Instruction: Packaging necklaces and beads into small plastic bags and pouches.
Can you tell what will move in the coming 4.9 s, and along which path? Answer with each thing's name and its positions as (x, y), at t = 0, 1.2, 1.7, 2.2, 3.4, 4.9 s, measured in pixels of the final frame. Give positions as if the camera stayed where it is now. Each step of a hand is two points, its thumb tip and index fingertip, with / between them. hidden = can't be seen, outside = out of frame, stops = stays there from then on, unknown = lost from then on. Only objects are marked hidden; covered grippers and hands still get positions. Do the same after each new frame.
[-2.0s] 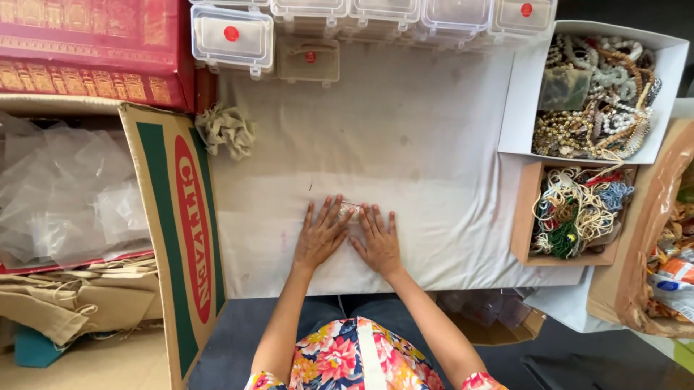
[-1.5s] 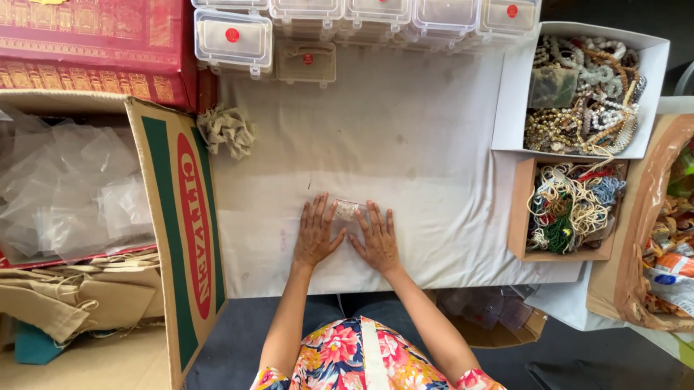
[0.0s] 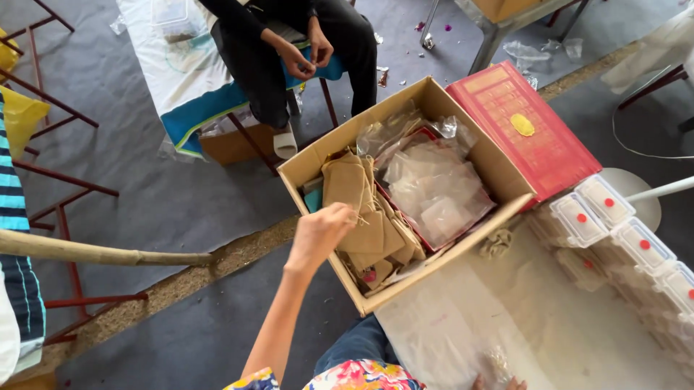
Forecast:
small clear plastic bag of beads: (496, 364) (496, 364) (496, 364) (496, 364) (496, 364) (531, 381)
beige drawstring cloth pouch: (345, 188) (485, 212) (567, 346) (560, 385) (510, 322) (548, 359)
left hand: (353, 223)/(352, 212) (490, 246)/(485, 206) (571, 375)/(577, 356) outside/(569, 386) (497, 327)/(516, 325) (534, 359)/(556, 349)
right hand: (478, 362)/(515, 364) (546, 324)/(549, 314) (563, 367)/(567, 366) outside (508, 329)/(507, 323) (525, 379)/(526, 372)

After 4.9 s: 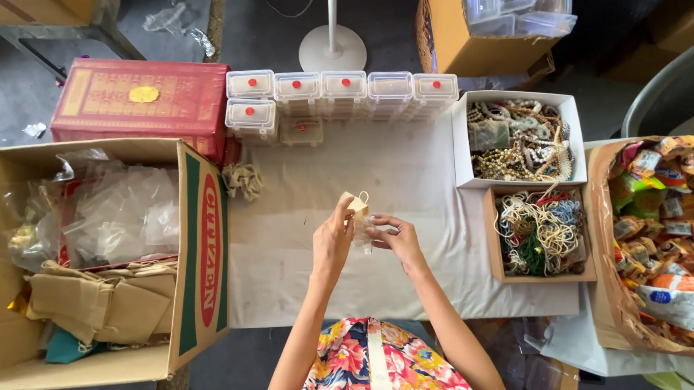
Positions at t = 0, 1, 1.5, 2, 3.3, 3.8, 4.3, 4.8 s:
beige drawstring cloth pouch: (355, 207) (375, 205) (367, 200) (373, 198) (364, 211) (359, 215) (352, 223) (353, 224)
left hand: (351, 217)/(350, 197) (363, 227)/(355, 218) (368, 230)/(366, 227) (363, 227)/(355, 214) (344, 231)/(348, 215) (342, 227)/(336, 222) (339, 229)/(324, 214) (344, 219)/(343, 215)
right hand: (371, 229)/(369, 223) (387, 218)/(388, 216) (392, 222)/(396, 221) (382, 227)/(384, 215) (375, 228)/(374, 217) (374, 229)/(373, 220) (368, 224)/(368, 208) (366, 223)/(367, 215)

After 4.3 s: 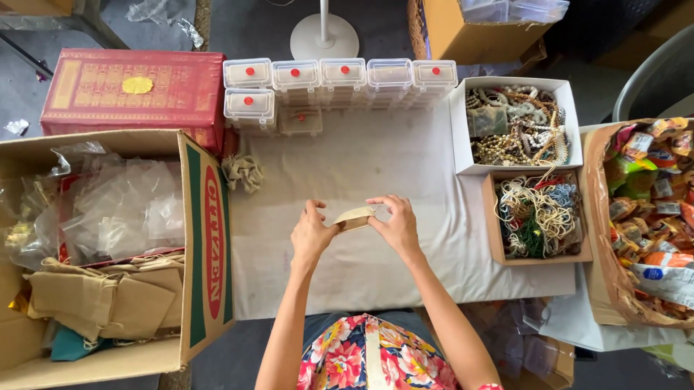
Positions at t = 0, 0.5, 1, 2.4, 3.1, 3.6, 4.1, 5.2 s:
beige drawstring cloth pouch: (354, 218) (355, 220) (359, 217) (371, 211) (376, 211) (370, 213) (371, 216) (376, 213)
left hand: (340, 224)/(324, 210) (345, 214)/(344, 211) (349, 214)/(344, 200) (346, 204)/(355, 210) (352, 205)/(359, 209) (348, 203)/(349, 207) (355, 205)/(361, 207) (368, 217)/(361, 207)
right hand: (370, 218)/(369, 203) (369, 218)/(370, 210) (367, 230)/(364, 218) (370, 220)/(372, 216) (373, 216)/(376, 211) (373, 218)/(374, 216) (378, 220)/(376, 224) (379, 216)/(378, 213)

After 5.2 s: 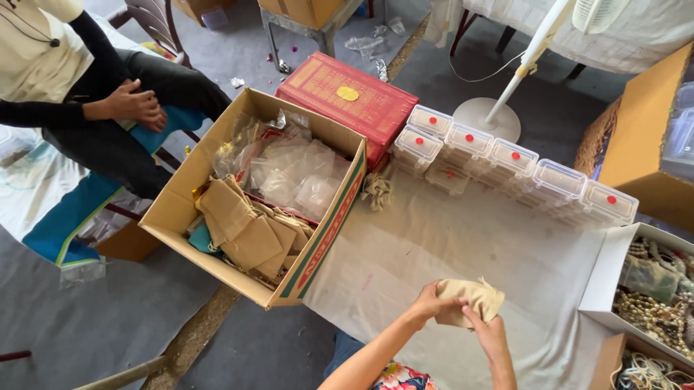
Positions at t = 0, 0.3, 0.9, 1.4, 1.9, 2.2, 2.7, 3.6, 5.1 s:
beige drawstring cloth pouch: (468, 302) (465, 299) (455, 286) (455, 293) (460, 301) (460, 293) (465, 294) (463, 312) (435, 299)
left hand: (464, 300)/(457, 287) (458, 296)/(456, 287) (448, 296)/(445, 292) (447, 296)/(447, 295) (453, 317)/(454, 304) (450, 313)/(449, 300) (457, 294)/(455, 293) (454, 307)/(460, 306) (430, 293)/(422, 284)
right hand: (468, 306)/(467, 303) (478, 302)/(482, 301) (467, 301)/(481, 291) (464, 302)/(464, 297) (463, 314)/(459, 307) (470, 312)/(462, 304) (476, 303)/(475, 292) (483, 320)/(478, 312) (445, 303)/(453, 302)

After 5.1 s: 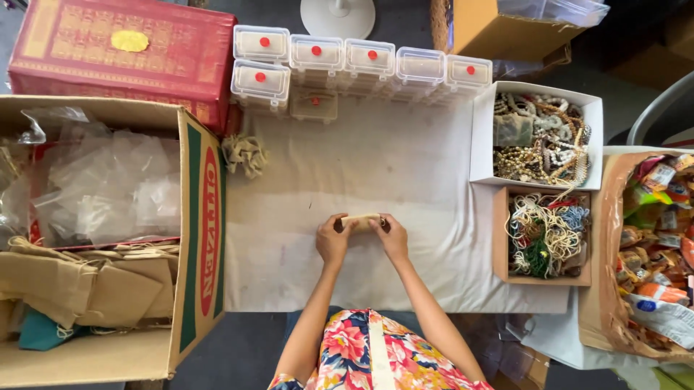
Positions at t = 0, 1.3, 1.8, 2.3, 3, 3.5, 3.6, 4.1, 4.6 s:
beige drawstring cloth pouch: (361, 222) (369, 214) (359, 227) (325, 213) (280, 206) (289, 213) stops
left hand: (354, 220)/(344, 215) (359, 231)/(362, 209) (359, 233)/(350, 216) (327, 230)/(320, 218) (294, 217)/(269, 198) (300, 214)/(275, 194) (302, 206)/(279, 187) (308, 204)/(287, 182) (325, 222)/(306, 201)
right hand: (371, 220)/(378, 215) (374, 230)/(373, 213) (375, 221)/(374, 215) (374, 224)/(366, 223) (380, 234)/(377, 231) (383, 235)/(381, 231) (382, 237)/(381, 233) (383, 237)/(383, 232) (429, 281)/(424, 274)

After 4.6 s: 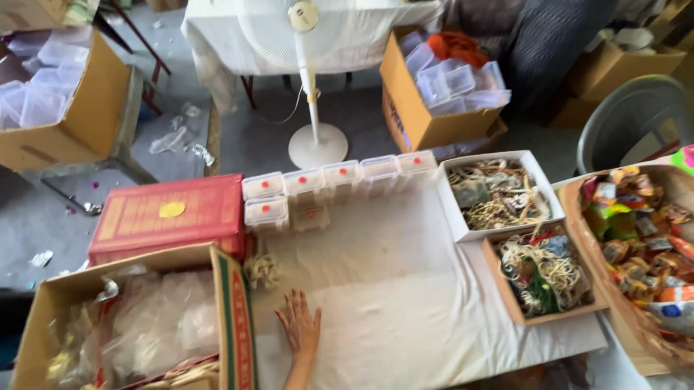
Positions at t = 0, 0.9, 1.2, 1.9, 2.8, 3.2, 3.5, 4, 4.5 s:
small clear plastic lidded box: hidden hidden hidden hidden (417, 291) (351, 271) (358, 274) stops
left hand: (321, 306)/(300, 288) (410, 372)/(390, 333) (399, 342)/(377, 304) (403, 348)/(379, 310) (411, 330)/(386, 304) (350, 289)/(357, 285) (351, 284)/(347, 277) (336, 268)/(321, 260) (278, 263)/(267, 249)
right hand: (433, 343)/(427, 337) (484, 334)/(482, 334) outside (475, 377)/(479, 382) (425, 297)/(419, 276) (374, 275)/(371, 262) (356, 297)/(351, 281) (358, 299)/(350, 278) (362, 293)/(361, 269)

